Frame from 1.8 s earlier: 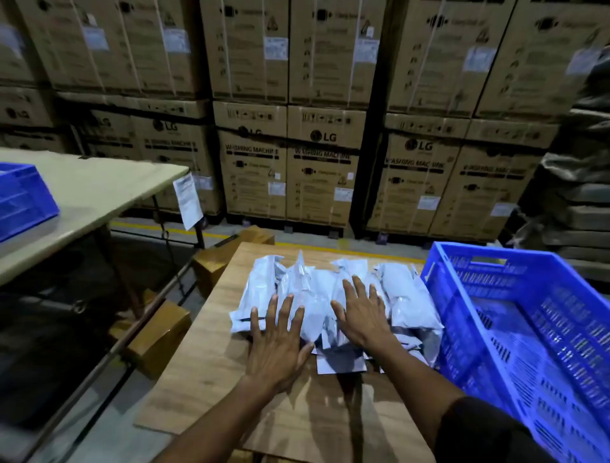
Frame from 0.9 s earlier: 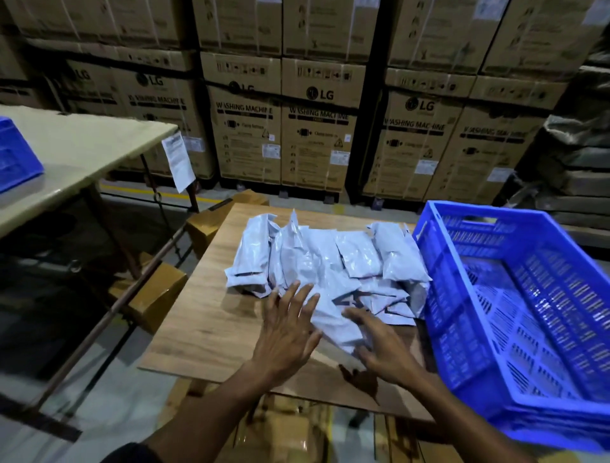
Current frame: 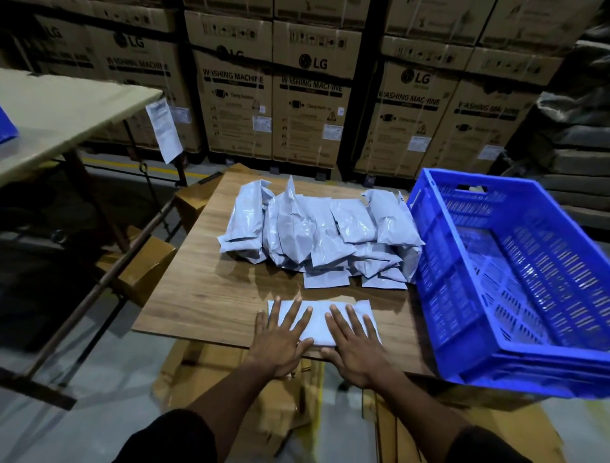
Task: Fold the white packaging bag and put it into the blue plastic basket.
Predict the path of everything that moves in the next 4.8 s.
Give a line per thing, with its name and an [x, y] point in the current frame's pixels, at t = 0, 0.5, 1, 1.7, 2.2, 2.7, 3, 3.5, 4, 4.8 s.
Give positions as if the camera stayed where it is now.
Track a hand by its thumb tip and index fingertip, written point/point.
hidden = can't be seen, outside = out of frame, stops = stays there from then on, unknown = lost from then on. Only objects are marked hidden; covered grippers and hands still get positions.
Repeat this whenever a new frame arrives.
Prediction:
white packaging bag: [321, 323] [322, 324] [320, 324] [319, 325] [319, 322] [321, 325] [324, 323] [323, 314] [313, 289] [325, 332]
left hand: [313, 337]/[310, 306] [306, 320]/[316, 295] [316, 334]/[311, 319] [319, 335]/[309, 316] [309, 327]/[295, 308] [311, 335]/[299, 308] [313, 329]/[307, 298] [290, 344]/[299, 316] [308, 338]/[304, 297] [320, 339]/[311, 329]
right hand: [322, 349]/[329, 318] [330, 323]/[326, 304] [326, 332]/[324, 315] [325, 331]/[324, 308] [332, 323]/[336, 299] [336, 336]/[344, 308] [330, 351]/[332, 325] [341, 349]/[326, 333] [336, 320]/[323, 316] [335, 339]/[326, 318]

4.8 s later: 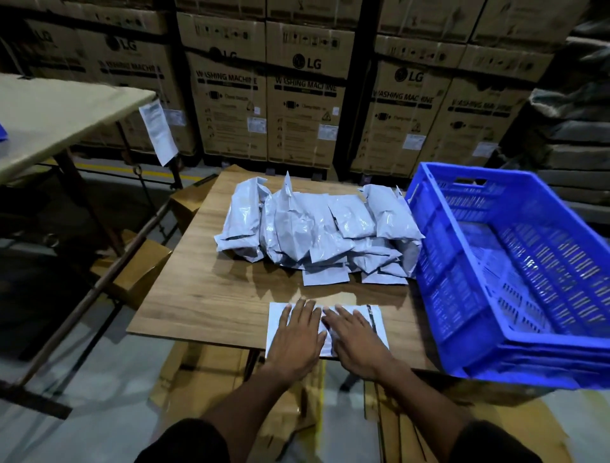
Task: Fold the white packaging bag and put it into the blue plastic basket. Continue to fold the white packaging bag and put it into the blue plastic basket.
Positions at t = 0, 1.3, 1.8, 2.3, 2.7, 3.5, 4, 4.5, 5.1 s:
white packaging bag: [325, 329] [329, 329] [330, 328] [326, 317] [330, 314] [504, 216] [466, 236] hidden hidden
left hand: [320, 336]/[311, 327] [319, 342]/[316, 316] [319, 336]/[321, 306] [292, 361]/[308, 328] [308, 334]/[326, 300] [368, 337]/[359, 307] [378, 338]/[365, 309] [376, 339]/[366, 309] [367, 345]/[350, 331]
right hand: [336, 336]/[326, 315] [330, 337]/[329, 307] [338, 353]/[341, 343] [343, 340]/[336, 331] [351, 349]/[355, 346] [512, 223]/[501, 211] [475, 258]/[455, 252] [444, 267]/[458, 222] [470, 241]/[468, 241]

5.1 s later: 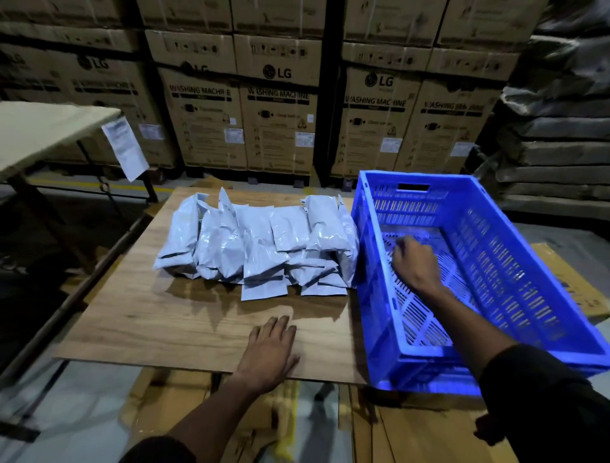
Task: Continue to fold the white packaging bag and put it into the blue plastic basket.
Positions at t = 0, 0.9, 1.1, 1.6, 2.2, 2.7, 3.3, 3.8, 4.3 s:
white packaging bag: [326, 223] [322, 218] [288, 217] [265, 329] [268, 337] [271, 340] [270, 343] [268, 342] [267, 336]
left hand: [295, 360]/[285, 345] [250, 348]/[248, 322] [247, 359]/[238, 341] [212, 329]/[210, 317] [258, 345]/[257, 318] [260, 355]/[257, 342] [246, 359]/[244, 341] [248, 360]/[246, 342] [254, 338]/[257, 337]
right hand: [396, 250]/[397, 250] [315, 235]/[326, 216] [303, 249]/[308, 221] [297, 352]/[280, 321] [270, 346]/[275, 319] [270, 346]/[273, 323] [259, 349]/[263, 330] [267, 353]/[271, 328] [272, 341]/[272, 316]

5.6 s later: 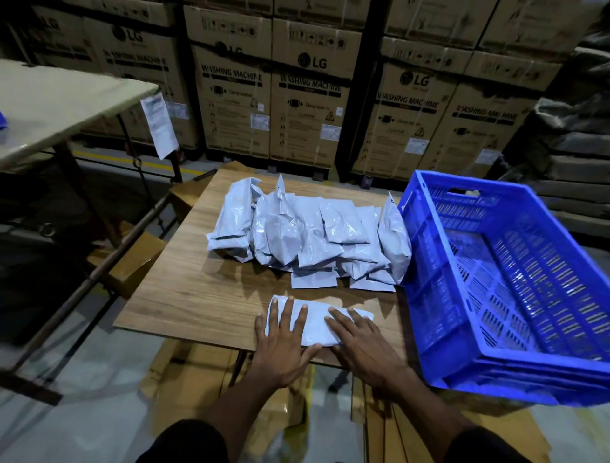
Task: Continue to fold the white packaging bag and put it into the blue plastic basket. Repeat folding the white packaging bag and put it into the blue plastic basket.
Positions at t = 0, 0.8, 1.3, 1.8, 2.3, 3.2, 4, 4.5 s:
white packaging bag: [318, 322] [311, 305] [314, 317] [318, 323] [318, 323] [319, 325] [319, 316] [368, 273]
left hand: [316, 340]/[301, 313] [288, 314]/[284, 285] [307, 346]/[298, 323] [310, 331]/[308, 307] [309, 339]/[304, 323] [310, 338]/[305, 316] [291, 318]/[313, 295] [314, 333]/[308, 304]
right hand: [334, 344]/[328, 316] [320, 331]/[314, 327] [333, 326]/[328, 307] [321, 331]/[318, 308] [322, 335]/[324, 307] [322, 344]/[324, 312] [354, 376]/[322, 349] [381, 306]/[368, 285]

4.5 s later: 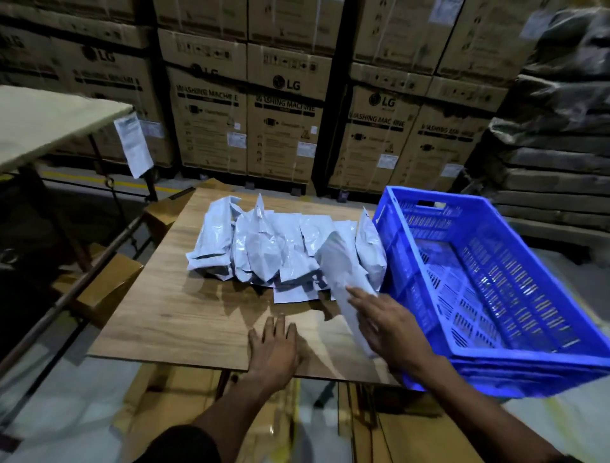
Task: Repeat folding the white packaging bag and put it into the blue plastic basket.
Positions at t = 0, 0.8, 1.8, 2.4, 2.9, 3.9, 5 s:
white packaging bag: [347, 284] [440, 265] hidden hidden hidden hidden hidden
white packaging bag: [317, 232] [317, 232] [317, 232] [317, 232] [317, 232] [301, 339] [309, 340]
left hand: [298, 347]/[291, 318] [342, 353]/[332, 323] [340, 352]/[332, 323] [306, 351]/[294, 330] [271, 345]/[267, 320] [260, 354]/[255, 331] [300, 357]/[298, 330]
right hand: [360, 315]/[348, 296] [445, 277]/[433, 259] [408, 279]/[409, 284] [425, 223]/[426, 221] [310, 251]/[317, 233] [336, 366]/[316, 337] [313, 355]/[314, 329]

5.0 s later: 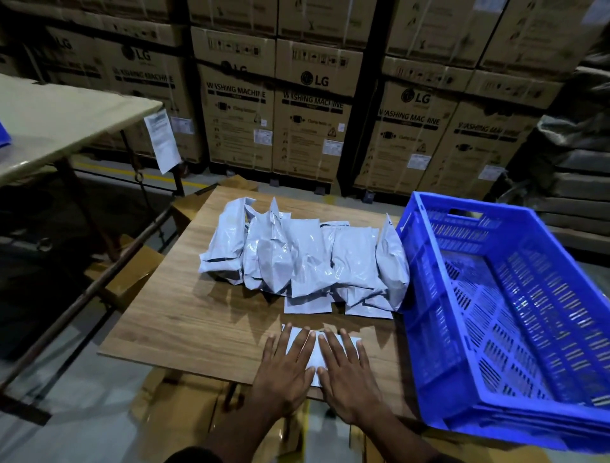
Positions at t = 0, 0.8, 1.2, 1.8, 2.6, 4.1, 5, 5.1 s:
left hand: [308, 373]/[307, 343] [297, 387]/[299, 350] [299, 372]/[293, 341] [302, 360]/[303, 338] [298, 372]/[298, 340] [301, 368]/[297, 358] [304, 375]/[298, 361] [304, 375]/[298, 355]
right hand: [322, 372]/[325, 344] [325, 379]/[317, 337] [328, 368]/[325, 337] [330, 369]/[320, 343] [341, 384]/[342, 377] [323, 381]/[318, 368] [325, 374]/[331, 340] [326, 376]/[333, 341]

